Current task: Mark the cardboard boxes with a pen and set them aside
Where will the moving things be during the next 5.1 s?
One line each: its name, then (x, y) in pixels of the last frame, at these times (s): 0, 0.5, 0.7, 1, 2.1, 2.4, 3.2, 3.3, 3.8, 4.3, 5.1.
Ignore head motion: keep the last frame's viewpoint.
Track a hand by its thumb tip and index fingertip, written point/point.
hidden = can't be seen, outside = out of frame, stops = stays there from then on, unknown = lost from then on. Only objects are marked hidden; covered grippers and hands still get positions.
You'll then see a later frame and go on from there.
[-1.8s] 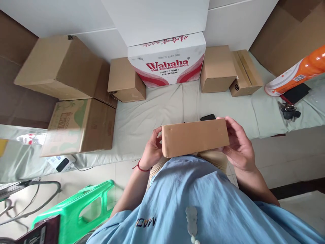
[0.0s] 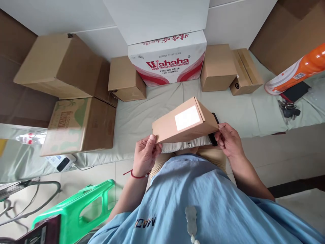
flat brown cardboard box with printed text: (186, 123) (185, 122) (184, 121) (180, 130) (165, 141) (163, 141) (182, 121) (182, 121) (184, 117) stops
pen with a clear barrel and black ends: hidden hidden hidden hidden (191, 129) (191, 132) (219, 130) (207, 130) (189, 126) (185, 130) (188, 129)
left hand: (155, 134)/(160, 147) (156, 127)/(158, 145) (153, 128)/(157, 145) (145, 134)/(146, 133) (147, 132)/(147, 131) (146, 132)/(146, 131) (160, 118)/(158, 111) (161, 125)/(156, 114) (174, 135)/(166, 122) (174, 135)/(167, 124) (180, 139)/(168, 123)
right hand: (219, 124)/(219, 129) (218, 124)/(218, 131) (217, 126)/(218, 132) (211, 132)/(211, 127) (195, 134)/(190, 126) (195, 135)/(193, 135) (208, 126)/(207, 127) (197, 129)/(195, 127) (179, 127)/(178, 128) (176, 130)/(175, 131) (180, 129)/(179, 130)

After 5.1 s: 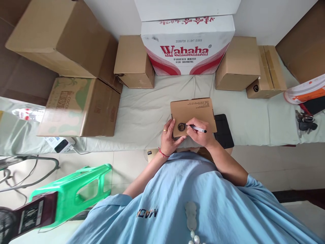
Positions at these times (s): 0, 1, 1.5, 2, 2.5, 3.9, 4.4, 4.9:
flat brown cardboard box with printed text: (193, 115) (193, 115) (193, 118) (189, 121) (233, 115) (174, 127) (172, 124) (190, 125)
pen with a clear barrel and black ends: (197, 128) (196, 134) (227, 120) (218, 124) hidden (237, 125) (210, 123) (210, 123)
left hand: (186, 137)/(175, 119) (185, 136)/(174, 119) (186, 137)/(175, 119) (179, 137)/(168, 119) (185, 138)/(182, 127) (157, 133)/(157, 123) (157, 132)/(156, 127) (175, 131)/(171, 124)
right hand: (188, 127)/(187, 128) (186, 133)/(186, 135) (218, 119)/(217, 114) (208, 118)/(216, 119) (254, 123)/(258, 131) (217, 129)/(222, 123) (215, 133)/(225, 119) (217, 142)/(231, 131)

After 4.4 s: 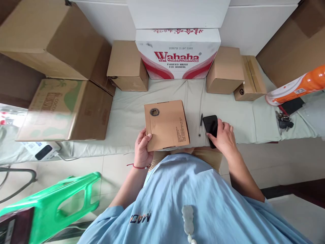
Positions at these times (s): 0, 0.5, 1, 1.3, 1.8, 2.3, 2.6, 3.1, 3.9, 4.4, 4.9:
flat brown cardboard box with printed text: (167, 125) (184, 126) (182, 126) (175, 127) (175, 124) (167, 120) (183, 118) (242, 118) stops
plain taped cardboard box with a torn corner: (127, 66) (127, 66) (127, 66) (127, 66) (127, 66) (127, 66) (127, 66) (127, 66) (134, 66) (129, 74) (130, 79)
black smartphone: (212, 129) (214, 130) (209, 120) (184, 123) (204, 119) (213, 124) stops
left hand: (152, 133)/(151, 128) (170, 132)/(166, 126) (170, 132)/(163, 128) (171, 133)/(163, 128) (163, 133)/(157, 129) (154, 132)/(149, 130) (168, 132)/(163, 126) (174, 131)/(175, 131) (145, 71)/(114, 48) (147, 99)/(137, 83) (122, 86)/(109, 80)
right hand: (208, 133)/(217, 120) (210, 142)/(223, 131) (206, 135)/(221, 119) (179, 138)/(193, 117) (196, 131)/(213, 116) (206, 134)/(220, 124) (212, 134)/(211, 120) (256, 128)/(259, 125) (264, 135)/(265, 134) (194, 138)/(193, 139) (153, 105)/(153, 91)

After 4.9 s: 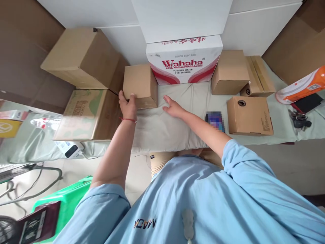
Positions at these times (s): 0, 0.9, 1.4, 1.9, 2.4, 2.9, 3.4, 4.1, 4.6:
plain taped cardboard box with a torn corner: (140, 86) (188, 122) (194, 134) (202, 130) (208, 121) (195, 122) (201, 120) (172, 117) (169, 114)
left hand: (133, 92)/(123, 88) (165, 143)/(165, 131) unknown
right hand: (160, 108)/(160, 95) (210, 121)/(207, 123) (220, 123)/(217, 129) (227, 121)/(219, 121) (239, 122)/(235, 114) (218, 126)/(209, 122) (221, 126)/(214, 123) (202, 145)/(197, 133) (193, 153)/(201, 124)

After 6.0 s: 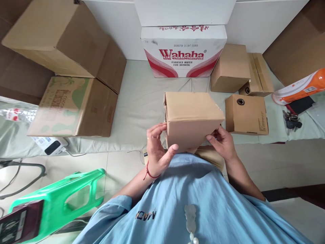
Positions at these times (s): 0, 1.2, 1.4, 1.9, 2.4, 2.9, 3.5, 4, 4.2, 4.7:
plain taped cardboard box with a torn corner: (192, 121) (175, 125) (162, 126) (158, 134) (171, 132) (176, 130) (175, 130) (175, 130) (175, 130) (173, 133)
pen with a clear barrel and black ends: hidden hidden (204, 122) (204, 122) (197, 123) (219, 112) (212, 103) (199, 104) (201, 107) (220, 121)
right hand: (206, 136)/(207, 130) (200, 133)/(195, 129) (186, 157)/(182, 136) (203, 126)/(205, 124) (199, 130)/(200, 127) (217, 118)/(215, 113) (202, 104)/(200, 109) (190, 103)/(190, 109) (191, 105)/(191, 112) (208, 115)/(206, 111)

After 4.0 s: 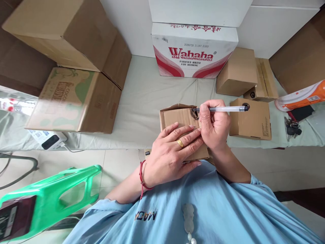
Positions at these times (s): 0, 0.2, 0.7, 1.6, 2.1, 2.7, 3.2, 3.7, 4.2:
plain taped cardboard box with a torn corner: (183, 131) (183, 132) (181, 134) (189, 126) (185, 135) (198, 101) (195, 96) (195, 98) (194, 100)
pen with a clear barrel and black ends: (222, 109) (223, 112) (233, 125) (207, 130) stops
black smartphone: (219, 126) (219, 126) (219, 126) (215, 126) (214, 126) (223, 124) (231, 104) (216, 104) (229, 109)
left hand: (203, 163)/(211, 139) (203, 162)/(208, 140) (202, 165)/(203, 143) (194, 161)/(171, 106) (185, 165)/(187, 124) (199, 125)/(209, 101) (206, 126)/(207, 98) unknown
right hand: (203, 106)/(201, 111) (204, 107)/(202, 114) (217, 118)/(214, 113) (209, 136)/(222, 126) (209, 137)/(224, 126) (216, 134)/(231, 124) (213, 122)/(246, 103) (204, 122)/(234, 103) (214, 122)/(239, 109)

